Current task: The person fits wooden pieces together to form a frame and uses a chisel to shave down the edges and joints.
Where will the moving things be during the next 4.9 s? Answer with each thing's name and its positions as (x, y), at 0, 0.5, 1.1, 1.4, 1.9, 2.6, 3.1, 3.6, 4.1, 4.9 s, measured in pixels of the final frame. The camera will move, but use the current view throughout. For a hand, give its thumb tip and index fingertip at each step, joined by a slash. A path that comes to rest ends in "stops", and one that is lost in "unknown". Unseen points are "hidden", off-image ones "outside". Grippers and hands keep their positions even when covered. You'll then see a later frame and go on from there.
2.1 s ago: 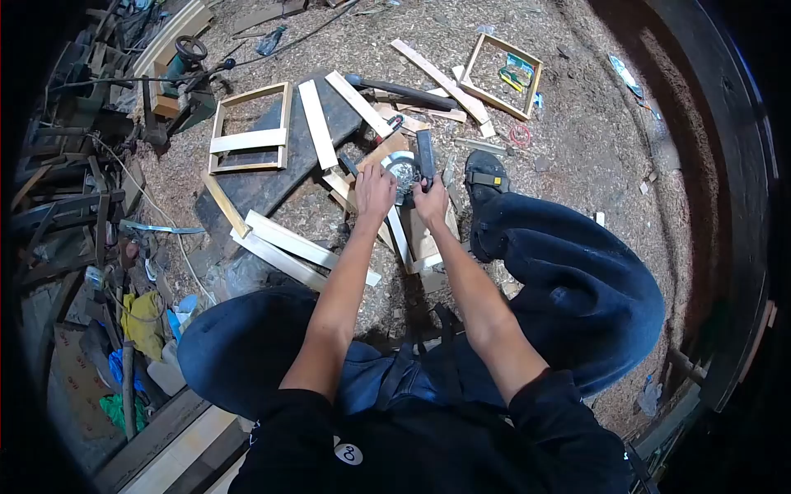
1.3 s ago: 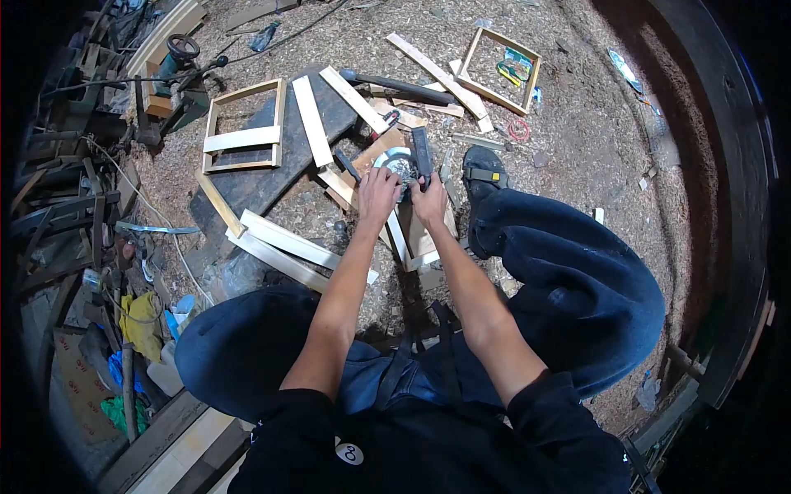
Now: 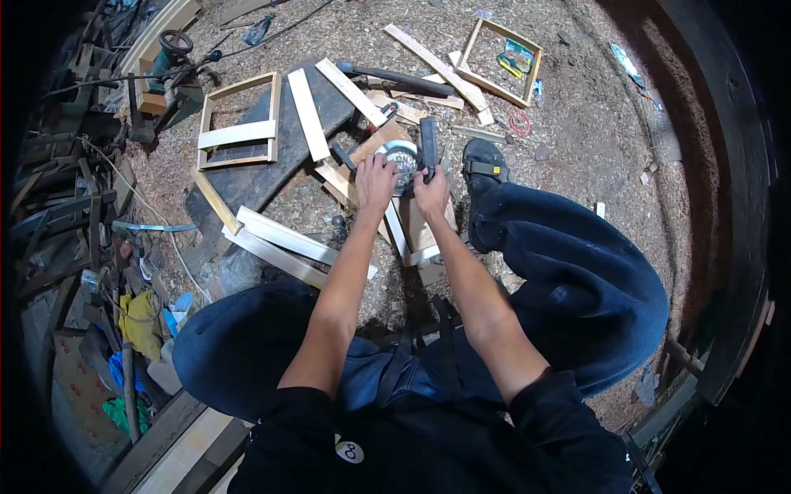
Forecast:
dark flat metal bar: (428, 146) (427, 145) (427, 144) (427, 146) (426, 144) (432, 144) (427, 143) (374, 119) (338, 106) (338, 107)
left hand: (398, 177)/(393, 169) (390, 165)/(385, 160) (393, 169)/(391, 164) (403, 169)/(398, 160) (398, 169)/(395, 166) (394, 167)/(393, 158) (398, 159)/(394, 156) (341, 143)/(335, 140) (305, 137)/(304, 136) (320, 124)/(319, 121)
right hand: (419, 172)/(429, 171) (420, 170)/(429, 172) (422, 170)/(429, 172) (423, 171)/(429, 172) (423, 169)/(428, 171) (423, 169)/(430, 171) (421, 169)/(427, 173) (367, 149)/(380, 151) (327, 142)/(346, 136) (336, 132)/(347, 132)

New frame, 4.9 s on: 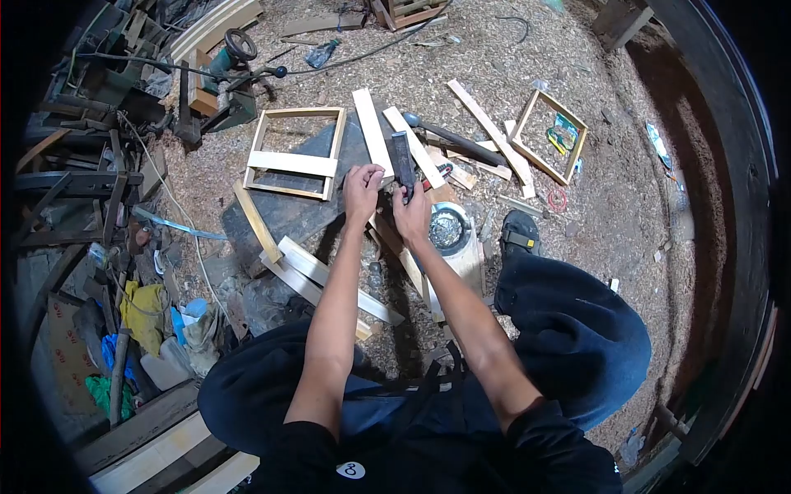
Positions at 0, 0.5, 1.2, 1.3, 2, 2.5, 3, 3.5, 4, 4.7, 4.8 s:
dark flat metal bar: (403, 163) (397, 168) (387, 166) (383, 164) (388, 164) (393, 172) (381, 162) (380, 164) (384, 165) (385, 178) (383, 177)
right hand: (397, 188)/(407, 189) (395, 189)/(403, 194) (397, 181)/(393, 193) (394, 180)/(389, 191) (394, 181)/(395, 198) (398, 185)/(401, 201) (391, 178)/(391, 195) (391, 179)/(395, 195) (393, 180)/(399, 198) (391, 190)/(398, 209) (390, 190)/(398, 206)

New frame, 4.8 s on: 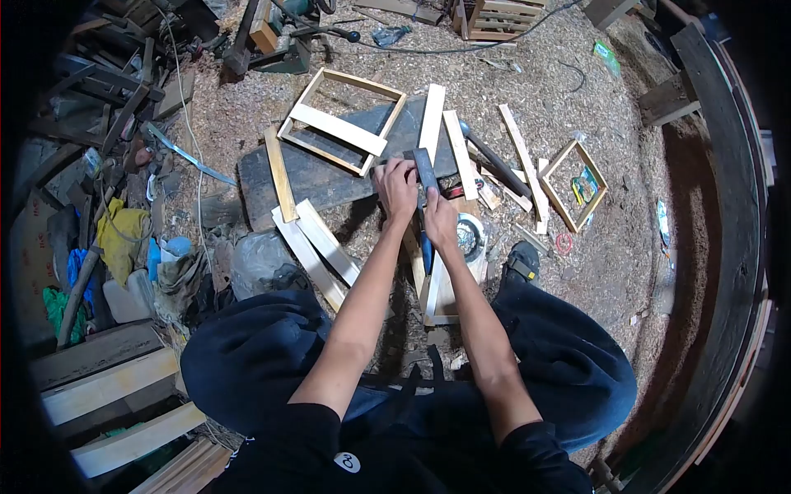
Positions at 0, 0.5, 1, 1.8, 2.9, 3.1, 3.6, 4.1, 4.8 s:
dark flat metal bar: (425, 173) (423, 174) (434, 167) (432, 167) (429, 166) (427, 172) (427, 168) (452, 153) (441, 155)
right hand: (431, 187)/(429, 205) (437, 186)/(434, 202) (438, 184)/(432, 199) (438, 182)/(438, 201) (434, 184)/(433, 204) (434, 185)/(433, 205) (435, 180)/(434, 202) (434, 170)/(441, 184) (429, 162)/(430, 181)

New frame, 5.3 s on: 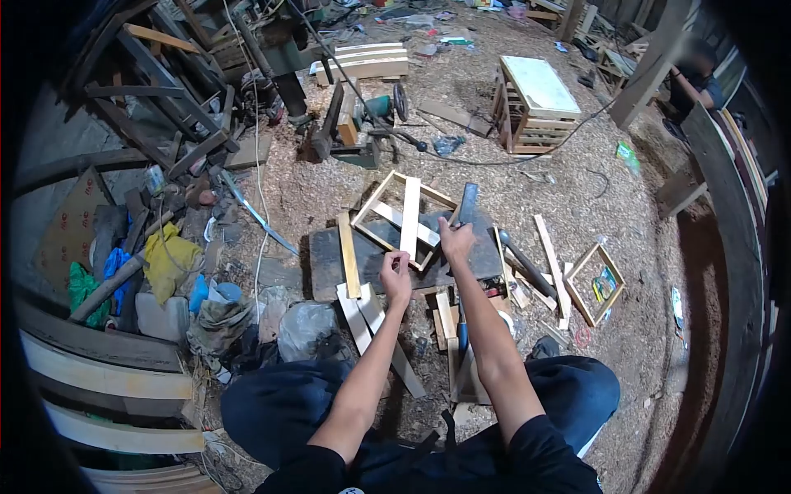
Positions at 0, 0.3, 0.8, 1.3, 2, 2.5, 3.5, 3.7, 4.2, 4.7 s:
dark flat metal bar: (467, 205) (472, 216) (483, 248) (434, 233) (449, 224) (484, 215) (488, 224) (489, 233) (492, 245) (482, 248)
rectangular wooden frame: (405, 220) (411, 227) (449, 241) (446, 240) (444, 239) (445, 241) (438, 247) (440, 247) (446, 248) (446, 248)
pale wooden slat: (410, 219) (411, 223) (431, 230) (421, 235) (435, 227) (471, 218) (470, 227) (472, 234) (462, 245) (458, 243)
left hand: (405, 253)/(403, 255) (402, 256)/(401, 257) (412, 260)/(411, 260) (412, 272)/(406, 269) (418, 246)/(407, 241) (406, 248)/(395, 235) (406, 256)/(396, 240) (431, 241)/(417, 226) (463, 245)/(454, 238) (458, 243)/(450, 234)
right hand: (441, 219)/(456, 230) (449, 233)/(462, 237) (463, 266)/(473, 275) (428, 251)/(435, 256) (440, 239)/(449, 246) (480, 231)/(491, 233) (477, 241)/(480, 247) (480, 248)/(480, 254) (482, 257)/(488, 263) (478, 261)/(489, 264)

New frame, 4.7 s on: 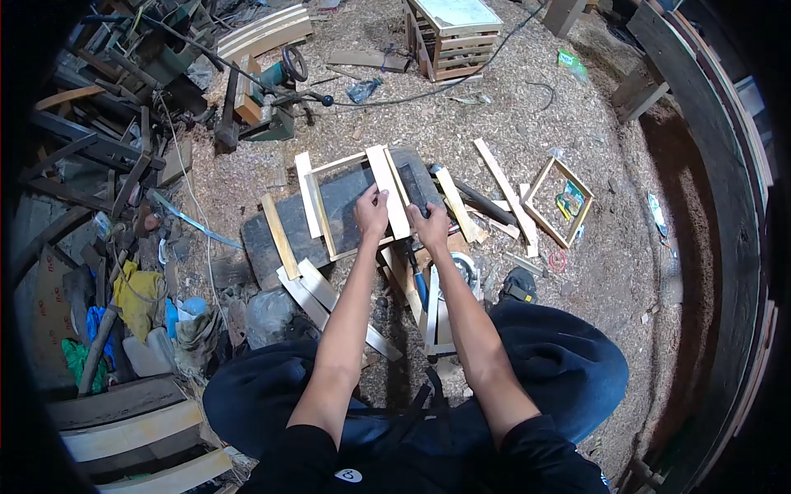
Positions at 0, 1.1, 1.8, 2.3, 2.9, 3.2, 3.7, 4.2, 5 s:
left hand: (385, 191)/(375, 184) (387, 190)/(377, 185) (387, 190)/(378, 185) (375, 197)/(366, 193) (377, 198)/(370, 193) (375, 199)/(366, 194) (374, 198)/(366, 194) (378, 198)/(366, 192) (397, 214)/(373, 194)
right hand: (411, 206)/(427, 206) (411, 205)/(420, 210) (409, 204)/(420, 209) (400, 218)/(409, 221) stops

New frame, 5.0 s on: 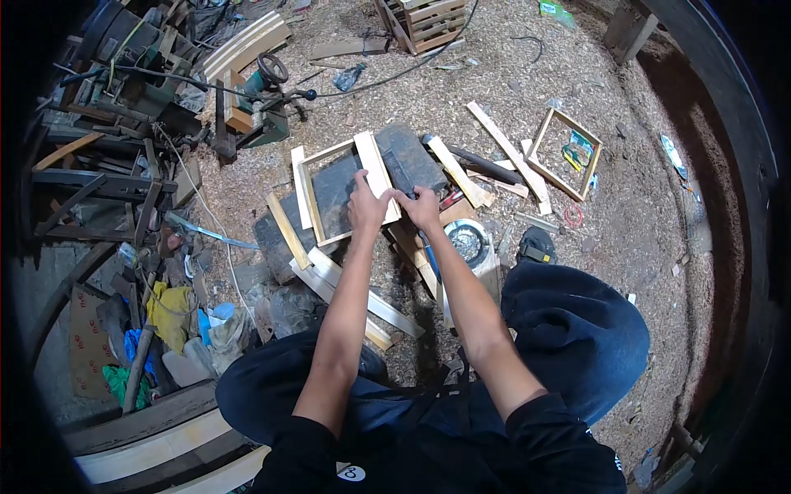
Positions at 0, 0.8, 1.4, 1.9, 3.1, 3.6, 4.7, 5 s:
dark flat metal bar: (399, 175) (398, 174) (399, 175) (400, 175) (354, 181) (336, 180) (342, 191) (334, 195)
rectangular wooden frame: (349, 190) (349, 190) (349, 190) (349, 190) (349, 190) (347, 186) (368, 183) (365, 184)
pale wooden slat: (377, 177) (376, 176) (376, 176) (375, 177) (332, 216) (326, 196) (338, 200) (332, 205)
left hand: (390, 189)/(365, 173) (391, 191)/(368, 174) (384, 199)/(369, 176) (384, 198)/(365, 178) (317, 219)/(326, 209) (302, 202)/(287, 191) (331, 212)/(328, 209) (329, 213)/(326, 211)
right hand: (393, 192)/(408, 194) (393, 192)/(405, 197) (394, 192)/(404, 195) (394, 191)/(412, 191) (357, 210)/(370, 200) (337, 207)/(347, 202) (346, 208)/(368, 205) (340, 213)/(358, 210)

